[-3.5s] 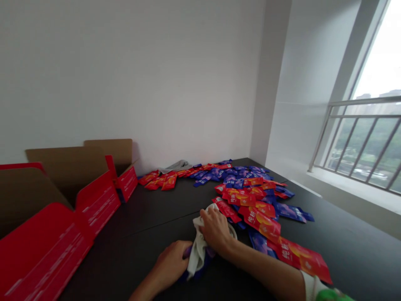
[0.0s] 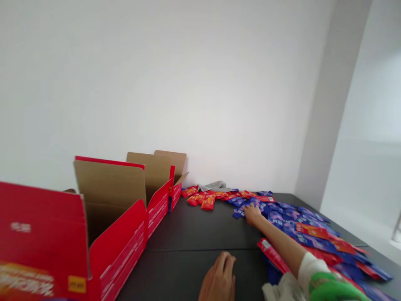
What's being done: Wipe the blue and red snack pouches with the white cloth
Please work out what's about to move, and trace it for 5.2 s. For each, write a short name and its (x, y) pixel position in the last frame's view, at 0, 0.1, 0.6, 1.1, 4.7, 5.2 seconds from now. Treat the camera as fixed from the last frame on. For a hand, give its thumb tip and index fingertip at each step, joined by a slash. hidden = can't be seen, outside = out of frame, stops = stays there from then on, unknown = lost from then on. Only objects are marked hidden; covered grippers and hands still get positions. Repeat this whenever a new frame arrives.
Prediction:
white cloth: (282, 291) (282, 291) (282, 291) outside (237, 283) outside
blue snack pouch: (241, 212) (239, 216) (236, 265) (243, 276) hidden hidden
left hand: (227, 281)/(236, 261) (228, 276)/(234, 258) (231, 281)/(222, 256) (234, 294)/(233, 283) unknown
right hand: (239, 219)/(240, 213) (238, 225)/(238, 218) (271, 279)/(254, 262) outside outside/(240, 269) outside/(239, 290)

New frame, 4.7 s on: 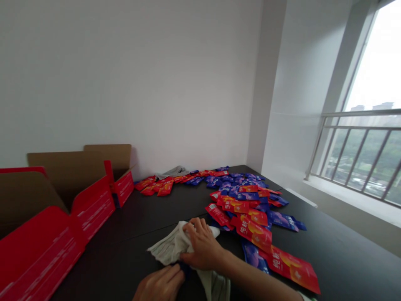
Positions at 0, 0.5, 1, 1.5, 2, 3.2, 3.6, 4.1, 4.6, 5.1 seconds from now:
white cloth: (182, 247) (187, 259) (201, 256) (208, 259) (211, 260) (212, 250) stops
blue snack pouch: hidden hidden hidden (180, 253) (181, 250) (228, 198) hidden hidden hidden hidden
blue snack pouch: hidden hidden hidden hidden hidden hidden hidden (191, 185) (185, 215) (163, 243)
blue snack pouch: hidden hidden hidden hidden hidden hidden hidden hidden (190, 207) (181, 237)
right hand: (182, 261)/(183, 236) (187, 260)/(181, 251) (192, 250)/(188, 242) (197, 243)/(193, 236) (200, 239)/(197, 232) (230, 195)/(231, 194) (234, 189)/(236, 188) (188, 194)/(192, 183) (190, 219)/(193, 216) (200, 255)/(194, 236)

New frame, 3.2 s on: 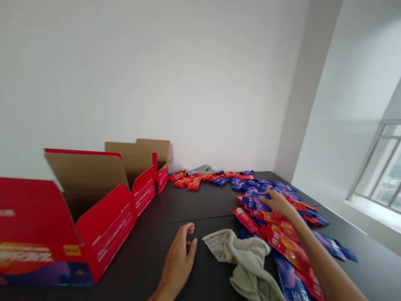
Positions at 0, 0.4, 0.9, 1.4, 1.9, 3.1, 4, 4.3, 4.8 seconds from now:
white cloth: (246, 259) (246, 259) (246, 259) (246, 259) (246, 259) (234, 275) (239, 282) stops
blue snack pouch: hidden hidden (218, 183) (213, 211) (196, 232) (195, 237) (190, 267) (189, 266) (187, 264)
blue snack pouch: hidden hidden hidden (219, 204) (211, 230) stops
left hand: (193, 238)/(194, 228) (197, 247)/(201, 232) (195, 255)/(204, 236) (199, 246)/(201, 231) (209, 261)/(207, 235) (199, 250)/(198, 232) (175, 286)/(187, 277) (174, 288)/(189, 268) (175, 281)/(180, 264)
right hand: (261, 200)/(260, 199) (264, 195)/(265, 194) (215, 191)/(218, 181) (219, 216)/(221, 213) (232, 252)/(225, 233) (241, 253)/(241, 247) stops

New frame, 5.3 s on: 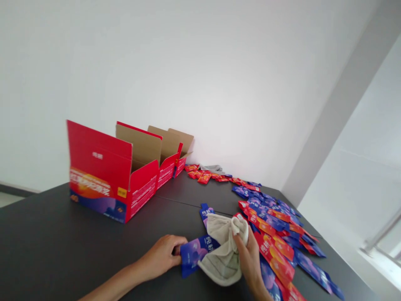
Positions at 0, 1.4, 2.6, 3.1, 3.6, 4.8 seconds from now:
white cloth: (224, 248) (196, 277) (226, 257) (226, 257) (226, 257) (212, 253)
blue snack pouch: (197, 252) (214, 239) (201, 237) (250, 214) hidden hidden
blue snack pouch: (207, 215) (207, 215) (207, 215) (207, 215) (207, 215) (184, 246)
left hand: (186, 259)/(183, 261) (184, 262)/(184, 264) (187, 239)/(180, 247) (185, 249)/(190, 240) (186, 253)/(193, 243) (177, 258)/(180, 240)
right hand: (236, 233)/(235, 225) (197, 266)/(194, 253) (225, 224)/(219, 216) (254, 212)/(254, 215) (240, 215)/(243, 209) (222, 259)/(218, 233)

